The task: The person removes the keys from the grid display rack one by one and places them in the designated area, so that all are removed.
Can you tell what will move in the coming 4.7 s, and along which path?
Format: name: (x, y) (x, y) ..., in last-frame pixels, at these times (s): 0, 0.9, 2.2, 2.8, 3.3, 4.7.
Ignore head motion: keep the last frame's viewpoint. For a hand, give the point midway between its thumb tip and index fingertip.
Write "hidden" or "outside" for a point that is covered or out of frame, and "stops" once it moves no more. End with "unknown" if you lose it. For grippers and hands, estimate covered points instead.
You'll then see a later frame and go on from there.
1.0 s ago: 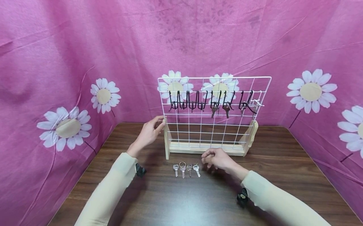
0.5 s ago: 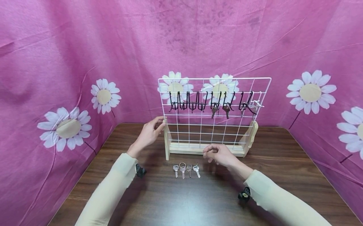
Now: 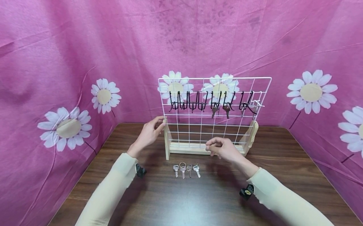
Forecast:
right hand: (211, 148) (216, 133) (220, 116) (219, 114) (219, 113) (222, 118)

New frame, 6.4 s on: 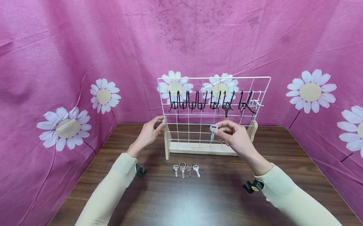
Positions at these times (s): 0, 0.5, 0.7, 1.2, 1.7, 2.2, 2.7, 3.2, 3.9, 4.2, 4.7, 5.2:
silver key with ring: (213, 131) (211, 139) (209, 141) (207, 149) (206, 156) (206, 162) (206, 167) stops
right hand: (219, 130) (216, 138) (215, 141) (212, 149) (211, 157) (211, 162) (212, 168) (213, 169) (214, 167) (216, 164) (219, 155) (222, 147)

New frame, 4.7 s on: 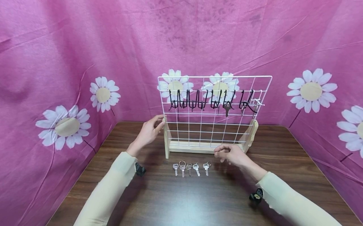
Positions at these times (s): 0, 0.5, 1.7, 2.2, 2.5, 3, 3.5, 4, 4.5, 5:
right hand: (220, 154) (222, 146) (230, 128) (231, 120) (233, 115) (234, 112) (234, 112) (231, 108) (232, 110) (234, 113)

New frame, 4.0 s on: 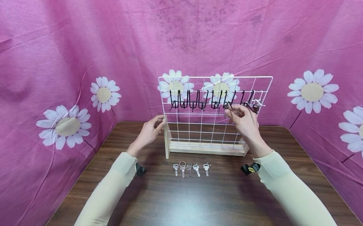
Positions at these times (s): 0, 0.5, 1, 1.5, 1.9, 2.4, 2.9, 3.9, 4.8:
silver key with ring: (227, 111) (227, 112) (229, 115) (229, 117) (231, 118) (229, 122) (226, 130) (221, 143) (218, 155)
right hand: (231, 109) (232, 110) (234, 113) (236, 117) (238, 118) (235, 122) (233, 128) (227, 141) (224, 154)

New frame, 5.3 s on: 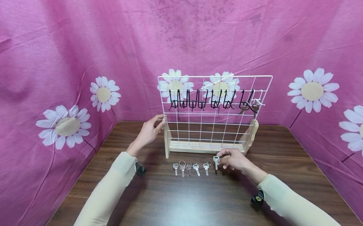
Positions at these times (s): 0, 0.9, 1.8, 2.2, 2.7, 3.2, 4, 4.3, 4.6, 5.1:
right hand: (222, 161) (223, 166) (224, 165) (227, 160) (231, 151) (236, 144) (241, 134) (241, 131) (244, 127) (250, 118)

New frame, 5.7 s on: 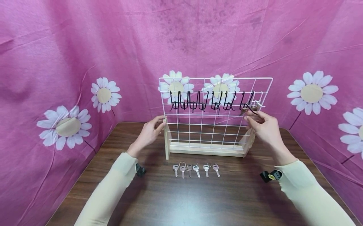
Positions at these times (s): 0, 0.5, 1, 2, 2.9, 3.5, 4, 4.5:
silver key with ring: (244, 111) (242, 112) (241, 113) (244, 115) (248, 120) (251, 122) (250, 127) (244, 132)
right hand: (250, 115) (248, 113) (249, 113) (250, 115) (257, 121) (259, 124) (258, 128) (251, 134)

